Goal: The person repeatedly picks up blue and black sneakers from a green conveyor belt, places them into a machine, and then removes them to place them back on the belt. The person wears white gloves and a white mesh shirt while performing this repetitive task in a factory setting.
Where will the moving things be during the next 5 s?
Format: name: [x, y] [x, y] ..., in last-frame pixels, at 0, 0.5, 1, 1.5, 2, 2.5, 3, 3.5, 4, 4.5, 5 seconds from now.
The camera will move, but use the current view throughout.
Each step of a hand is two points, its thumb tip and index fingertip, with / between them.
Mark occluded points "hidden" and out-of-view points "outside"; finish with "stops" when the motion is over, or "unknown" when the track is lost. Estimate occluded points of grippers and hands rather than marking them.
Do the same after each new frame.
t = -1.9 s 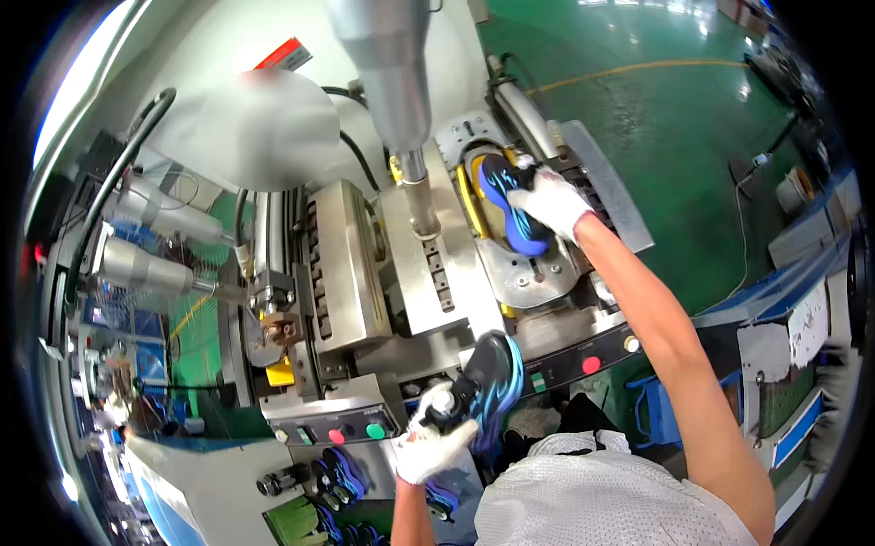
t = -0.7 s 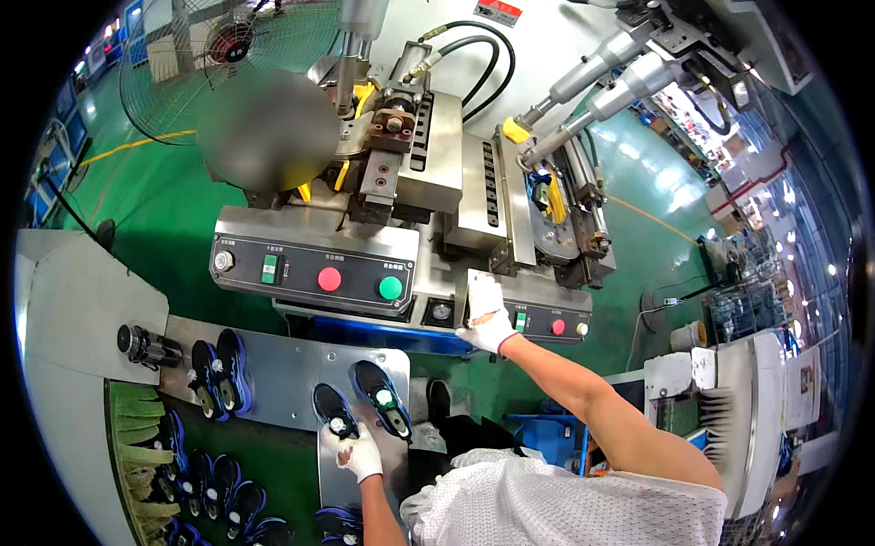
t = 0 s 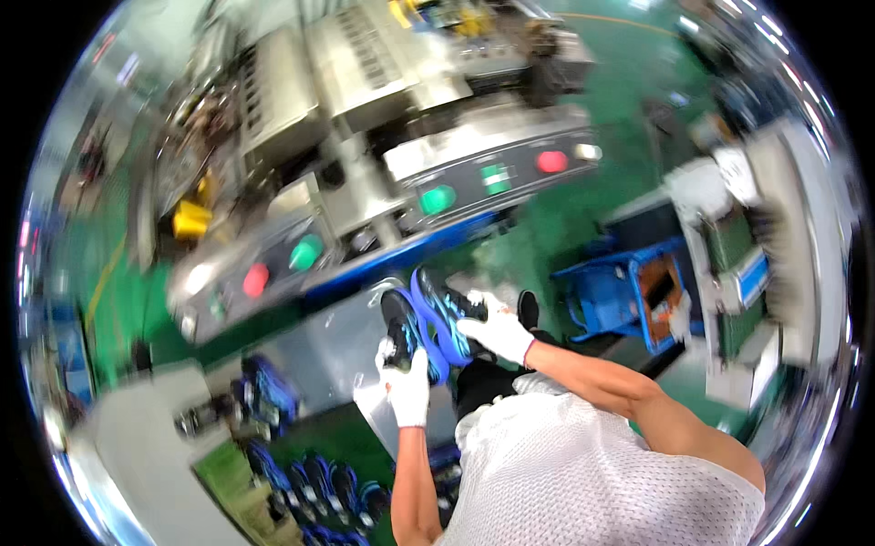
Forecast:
black and blue sneaker: [446, 314] [745, 317] [771, 292] hidden hidden hidden hidden hidden hidden hidden hidden
black and blue sneaker: [409, 336] [727, 241] [753, 230] hidden hidden hidden hidden hidden hidden hidden hidden
black and blue sneaker: hidden hidden hidden [377, 517] [374, 482] [342, 480] [325, 333] [328, 157] [348, 153] [392, 160] [207, 160]
black and blue sneaker: hidden hidden hidden hidden hidden hidden [172, 130] [172, 130] [203, 139] [206, 152] [245, 358]
left hand: [422, 352]/[389, 341] [722, 263]/[719, 227] [727, 263]/[727, 245] [364, 518]/[353, 518] [388, 487]/[369, 483] [348, 497]/[338, 500] [268, 358]/[243, 324] [202, 255]/[182, 236] [213, 173]/[198, 163] [203, 143]/[181, 151] [269, 371]/[236, 372]
right hand: [462, 323]/[475, 294] [744, 329]/[753, 335] [765, 286]/[765, 277] [566, 283]/[565, 264] [542, 286]/[545, 266] [386, 385]/[385, 370] [362, 309]/[329, 307] [378, 155]/[327, 175] [381, 164]/[360, 168] [422, 183]/[414, 176] [204, 146]/[206, 141]

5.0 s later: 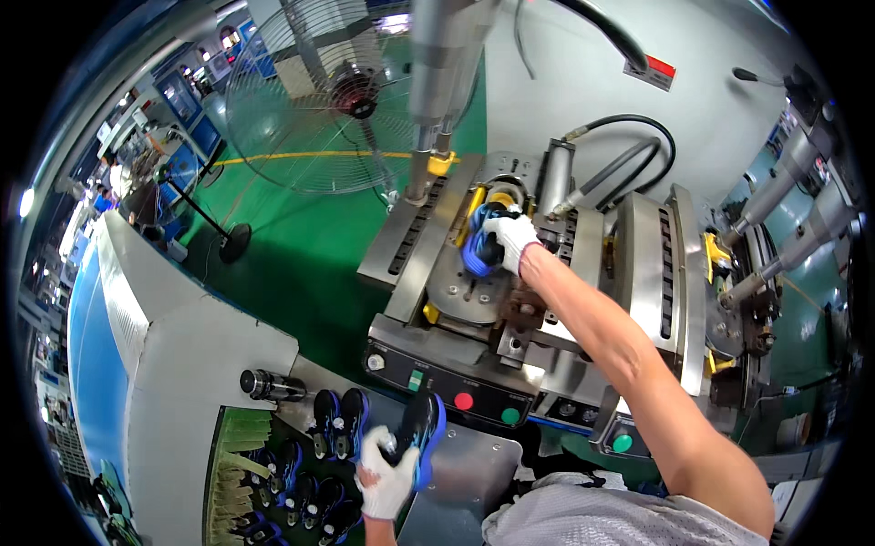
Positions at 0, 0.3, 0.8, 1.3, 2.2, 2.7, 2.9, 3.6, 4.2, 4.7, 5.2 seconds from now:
black and blue sneaker: [715, 289] [715, 289] [715, 289] [715, 289] [715, 289] [715, 289] [715, 289] [683, 303] [698, 361] [498, 480] [491, 468]
black and blue sneaker: [487, 239] [488, 238] [495, 225] [474, 252] hidden hidden hidden hidden hidden hidden hidden
black and blue sneaker: [417, 440] [426, 501] [427, 489] [434, 484] stops
black and blue sneaker: outside outside outside outside [427, 539] [644, 511] [716, 476] [717, 471] [740, 365] [688, 284] [694, 314]
left hand: [415, 452]/[386, 429] [438, 506]/[407, 501] [449, 488]/[425, 487] [345, 541]/[328, 541] outside [641, 497]/[656, 468] [649, 432]/[651, 402] [680, 308]/[659, 286] [670, 383]/[660, 350] [508, 492]/[478, 481] [510, 482]/[481, 475]
right hand: [492, 223]/[494, 218] [483, 229]/[491, 227] [482, 214]/[486, 206] [531, 406]/[519, 381] outside/[444, 543] [649, 532]/[643, 501] [722, 501]/[704, 472] [723, 490]/[712, 469] [733, 376]/[726, 369] [679, 277]/[682, 282] [602, 425]/[610, 392]

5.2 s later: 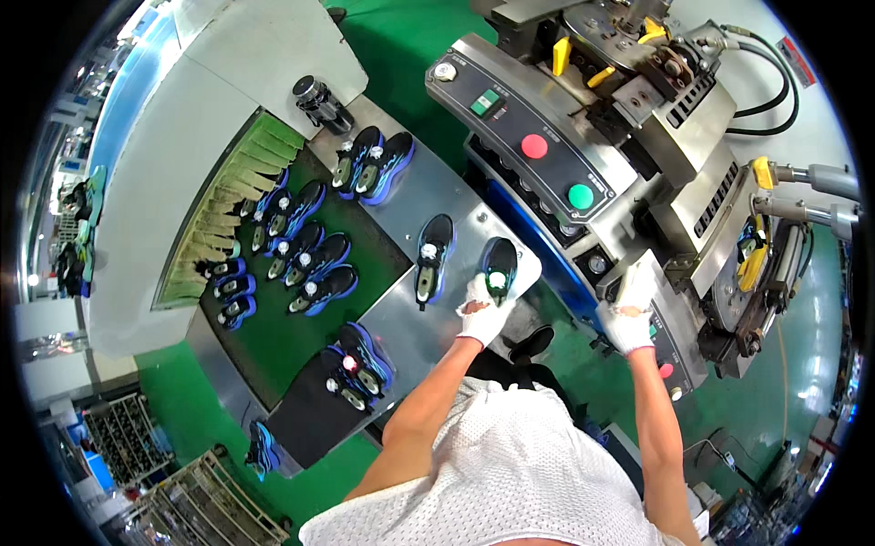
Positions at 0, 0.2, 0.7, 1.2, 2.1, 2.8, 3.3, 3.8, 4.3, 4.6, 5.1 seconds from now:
black and blue sneaker: [498, 270] [492, 281] [498, 283] [597, 498] outside outside outside outside outside outside hidden
black and blue sneaker: [433, 258] [433, 258] [453, 263] [601, 453] outside outside outside outside hidden hidden hidden
black and blue sneaker: [324, 289] [324, 289] [324, 289] hidden hidden [343, 294] [352, 297] [647, 344] [656, 344] [660, 296] [649, 263]
left hand: [505, 302]/[481, 278] [464, 304]/[437, 273] [458, 295]/[441, 268] [564, 456]/[588, 419] [600, 478]/[599, 471] [338, 312]/[332, 292] [337, 296]/[334, 268] [675, 334]/[695, 300] [590, 302]/[594, 264] [487, 237]/[488, 201] [588, 80]/[593, 60]
right hand: [620, 292]/[649, 257] [581, 308]/[620, 271] [500, 295]/[522, 297] [583, 505]/[584, 507] [620, 525]/[627, 519] [552, 386]/[560, 381] [467, 304]/[472, 299] [623, 377]/[595, 348] [661, 385]/[650, 338] [668, 342]/[646, 292] [646, 305]/[644, 286]

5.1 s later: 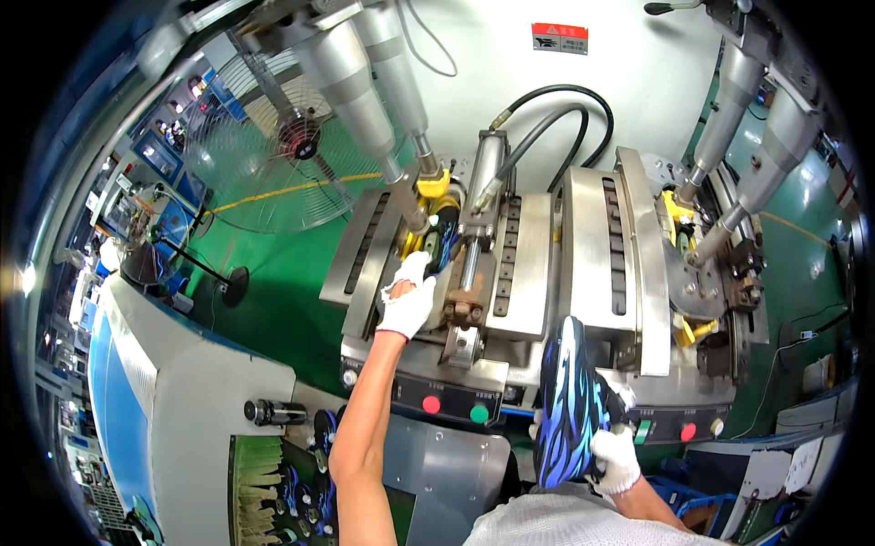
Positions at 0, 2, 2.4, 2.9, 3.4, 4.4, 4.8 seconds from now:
black and blue sneaker: [437, 239] [373, 447] [375, 457] stops
black and blue sneaker: [685, 239] [685, 239] [685, 239] [685, 239] [685, 239] [653, 274] [651, 264]
black and blue sneaker: [574, 405] [427, 252] hidden hidden hidden hidden hidden
black and blue sneaker: outside outside outside outside [514, 529] [739, 452] [736, 429]
left hand: [430, 282]/[422, 257] [389, 450]/[371, 444] outside outside [470, 490]/[475, 489] [656, 272]/[634, 248] [649, 251]/[632, 249]
right hand: [590, 442]/[584, 422] [487, 397]/[472, 357] [501, 442]/[487, 409] outside/[414, 542] outside/[518, 505] [724, 478]/[712, 451] [714, 453]/[717, 429]

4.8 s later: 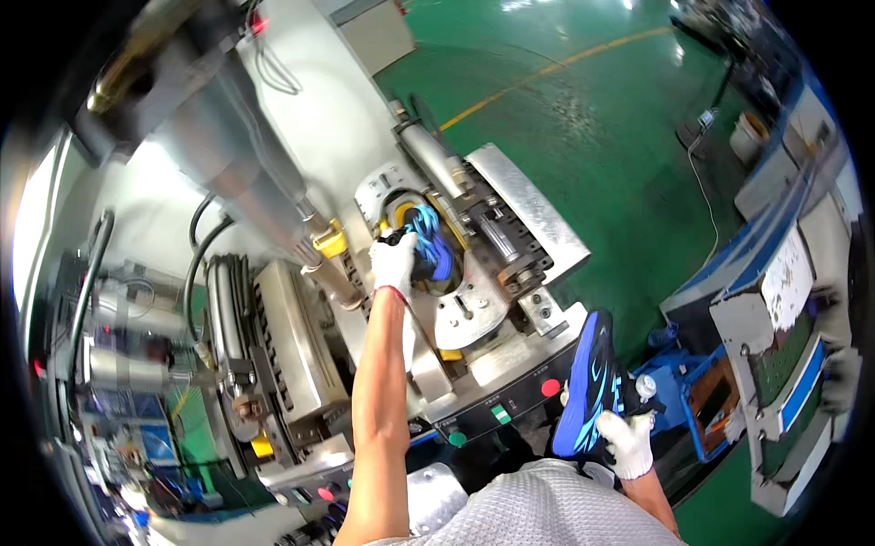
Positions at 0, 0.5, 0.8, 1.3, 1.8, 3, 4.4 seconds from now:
black and blue sneaker: [428, 243] [425, 499] [440, 536] [445, 540] [438, 542] [817, 393] hidden
black and blue sneaker: [596, 385] [439, 235] [451, 190] [439, 195] stops
black and blue sneaker: outside outside outside outside outside [808, 317] hidden
left hand: [414, 236]/[404, 244] [433, 515]/[413, 503] [460, 534]/[443, 544] [478, 531]/[460, 541] outside [803, 339]/[802, 296] outside
right hand: [599, 410]/[598, 370] [431, 233]/[447, 218] [435, 211]/[443, 191] [480, 400]/[442, 388] [465, 536]/[451, 520] [813, 382]/[816, 391] [451, 524]/[452, 512]

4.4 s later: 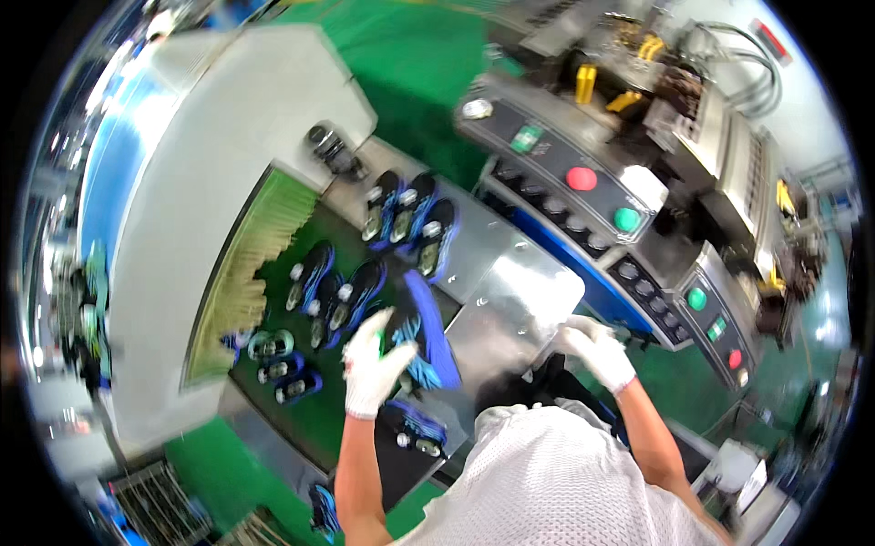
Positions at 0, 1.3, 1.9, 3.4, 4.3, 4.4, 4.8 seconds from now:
black and blue sneaker: hidden [664, 53] [633, 69] [476, 273] [460, 269] stops
black and blue sneaker: [421, 332] [760, 246] [719, 256] [641, 81] hidden hidden hidden
black and blue sneaker: [298, 386] [298, 386] [298, 386] [298, 386] [298, 386] [304, 399] [375, 403]
left hand: [415, 346]/[396, 318] [598, 188]/[598, 155] [611, 86]/[610, 65] [487, 300]/[450, 287] [304, 396]/[288, 397] [301, 400]/[296, 398] [343, 392]/[352, 388]
right hand: [570, 339]/[565, 329] [764, 287]/[723, 239] [720, 297]/[693, 277] [607, 68]/[609, 68] [598, 295]/[610, 249] [589, 312]/[598, 265] [422, 429]/[416, 378]

